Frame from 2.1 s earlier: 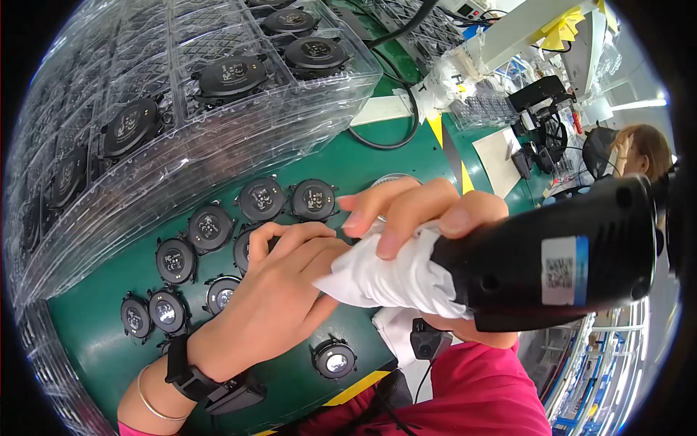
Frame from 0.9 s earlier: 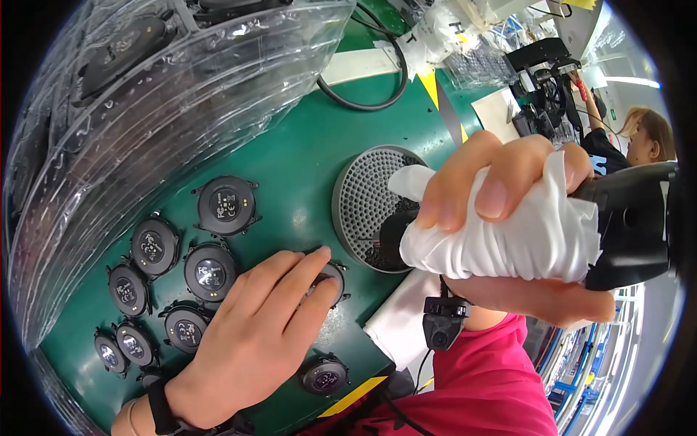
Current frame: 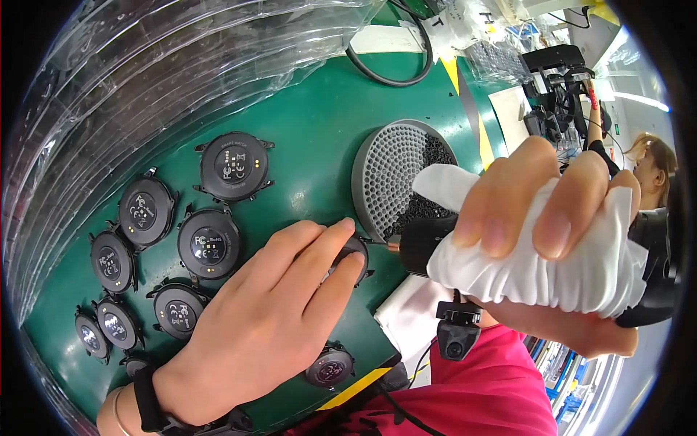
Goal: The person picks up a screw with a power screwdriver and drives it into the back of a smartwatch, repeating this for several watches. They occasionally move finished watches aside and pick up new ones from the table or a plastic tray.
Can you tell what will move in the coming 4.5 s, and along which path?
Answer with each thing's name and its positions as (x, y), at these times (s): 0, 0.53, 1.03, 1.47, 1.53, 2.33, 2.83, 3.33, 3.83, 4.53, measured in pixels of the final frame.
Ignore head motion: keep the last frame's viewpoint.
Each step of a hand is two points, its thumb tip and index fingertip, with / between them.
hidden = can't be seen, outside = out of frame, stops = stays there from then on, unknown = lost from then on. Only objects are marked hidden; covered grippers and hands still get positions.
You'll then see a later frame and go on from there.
black power screwdriver wrapped in white cloth: (544, 256) (536, 285) (539, 263) (531, 296) (530, 299) (544, 214) (546, 225) (564, 234) (536, 271) (531, 284)
left hand: (312, 303)/(348, 258) (315, 297)/(338, 269) (316, 299)/(338, 269) (317, 296)/(348, 259) (316, 296)/(349, 257) (311, 298)/(341, 260) (318, 292)/(349, 261) (319, 309)/(339, 251) stops
right hand: (581, 404)/(580, 251) (581, 412)/(601, 290) (592, 393)/(621, 236) (573, 409)/(610, 219) (563, 419)/(604, 225) (606, 354)/(602, 155) (606, 362)/(614, 151) (612, 358)/(622, 205) (599, 386)/(612, 240) (558, 418)/(615, 245)

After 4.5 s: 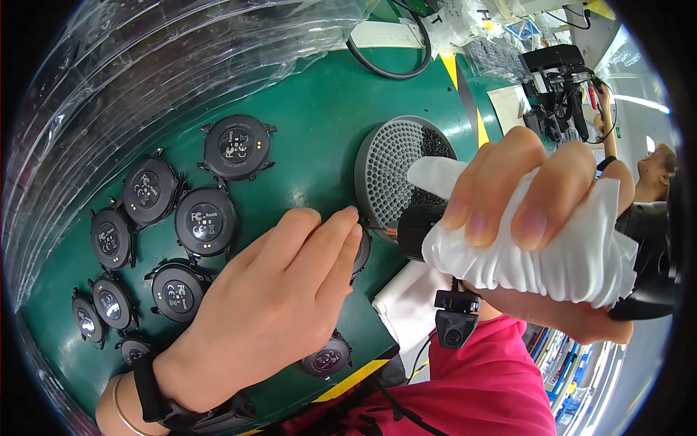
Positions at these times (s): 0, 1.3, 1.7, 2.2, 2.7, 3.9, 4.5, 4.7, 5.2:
black power screwdriver wrapped in white cloth: (539, 246) (549, 202) (538, 211) (541, 246) (528, 280) (548, 249) (529, 289) (526, 277) (559, 207)
round black smartwatch: (344, 247) (342, 248) (341, 249) (343, 250) (343, 251) (338, 243) (340, 240) (337, 241) (297, 183)
left hand: (323, 295)/(346, 234) (317, 286)/(351, 247) (313, 284)/(350, 248) (316, 284)/(345, 255) (319, 288)/(339, 260) (314, 289)/(345, 237) (319, 288)/(340, 242) (313, 288)/(338, 243) (277, 317)/(316, 226)
right hand: (575, 399)/(618, 183) (628, 315)/(591, 139) (602, 359)/(592, 154) (595, 383)/(630, 218) (595, 392)/(636, 249) (617, 378)/(629, 214) (611, 378)/(613, 281) (617, 355)/(610, 237) (632, 324)/(631, 138)

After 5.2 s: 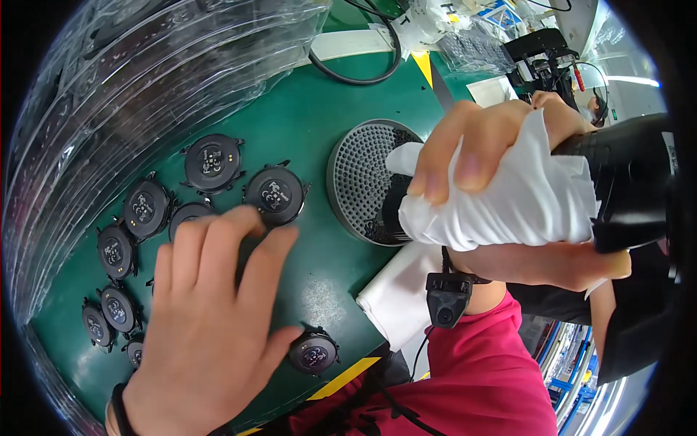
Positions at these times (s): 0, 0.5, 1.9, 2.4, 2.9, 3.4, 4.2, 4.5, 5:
black power screwdriver wrapped in white cloth: (517, 194) (508, 200) (490, 285) (491, 288) (533, 208) (514, 195) (508, 249) (500, 263) (500, 273)
round black smartwatch: hidden (301, 270) (328, 260) (327, 260) (324, 259) (326, 261) (328, 258) stops
left hand: (265, 318)/(288, 233) (293, 303)/(319, 265) (318, 299)/(338, 263) (319, 299)/(334, 267) (314, 303)/(328, 261) (314, 307)/(328, 255) (315, 298)/(330, 261) (316, 303)/(331, 262) (316, 306)/(333, 261)
right hand: (624, 313)/(585, 105) (606, 335)/(568, 113) (519, 331)/(493, 252) (468, 327)/(452, 272) (621, 298)/(585, 140) (610, 301)/(565, 120) (592, 383)/(573, 190) (585, 404)/(575, 183) (617, 359)/(583, 141)

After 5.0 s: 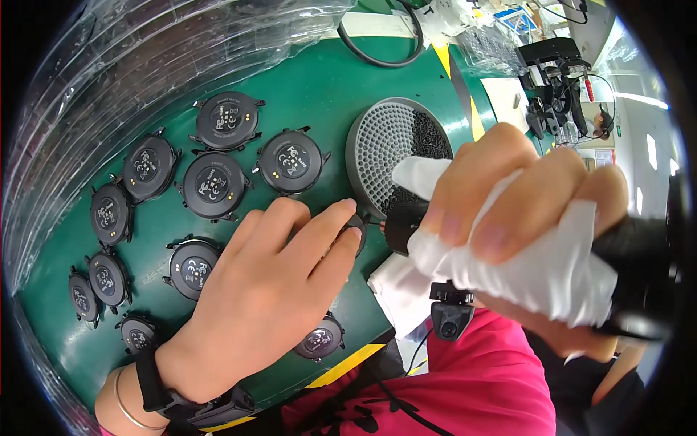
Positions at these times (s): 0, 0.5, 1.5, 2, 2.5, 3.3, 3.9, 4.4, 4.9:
black power screwdriver wrapped in white cloth: (528, 253) (539, 188) (555, 211) (537, 221) (533, 219) (514, 234) (522, 232) (526, 209) (530, 194)
round black smartwatch: (340, 233) (334, 232) (336, 235) (336, 234) (336, 233) (329, 242) stops
left hand: (321, 287)/(344, 238) (307, 278)/(343, 232) (303, 274)/(343, 231) (304, 271)/(342, 231) (304, 271)/(342, 231) (314, 278)/(340, 235) (312, 264)/(329, 216) (316, 265)/(326, 251) (324, 268)/(327, 256)
right hand: (629, 346)/(611, 130) (606, 315)/(578, 134) (625, 335)/(632, 147) (618, 345)/(626, 143) (610, 355)/(618, 133) (568, 374)/(601, 142) (584, 360)/(621, 156) (633, 273)/(597, 120) (637, 222)/(582, 96)

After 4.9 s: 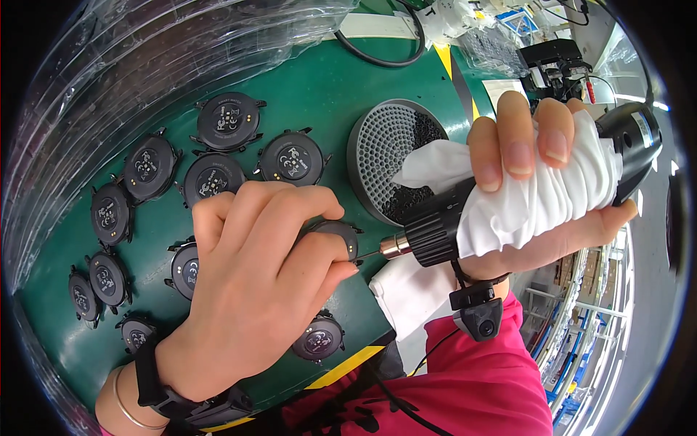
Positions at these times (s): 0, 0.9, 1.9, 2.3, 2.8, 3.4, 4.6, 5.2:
black power screwdriver wrapped in white cloth: (531, 196) (530, 190) (491, 172) (494, 168) (496, 164) (537, 184) (514, 238) (506, 236)
left hand: (326, 269)/(329, 257) (334, 275)/(332, 265) (378, 258)/(362, 237) (372, 247)/(357, 220) (380, 266)/(364, 225) (328, 277)/(337, 251) (333, 276)/(335, 249) (318, 274)/(325, 250)
right hand: (638, 224)/(585, 99) (634, 192)/(566, 146) (583, 167)/(516, 102) unknown

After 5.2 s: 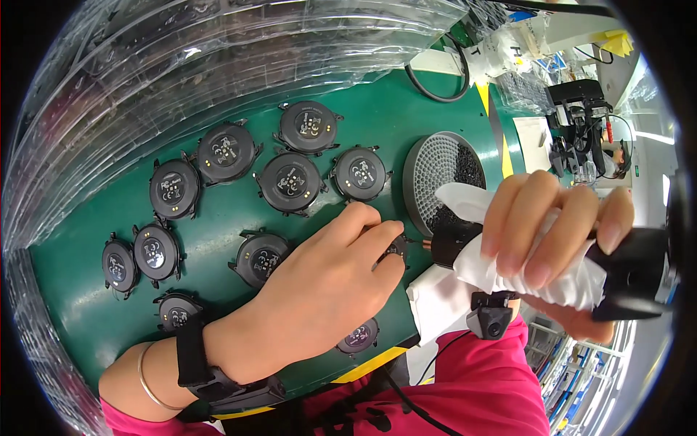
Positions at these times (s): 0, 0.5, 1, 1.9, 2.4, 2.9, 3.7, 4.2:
black power screwdriver wrapped in white cloth: (547, 262) (544, 274) (542, 270) (541, 274) (558, 222) (552, 228) (550, 260) (549, 261)
right hand: (594, 360)/(620, 237) (577, 387)/(618, 260) (575, 388)/(600, 255) (595, 378)/(612, 239) (603, 337)/(609, 190) (611, 345)/(615, 192) (597, 375)/(624, 230) (601, 368)/(622, 230)

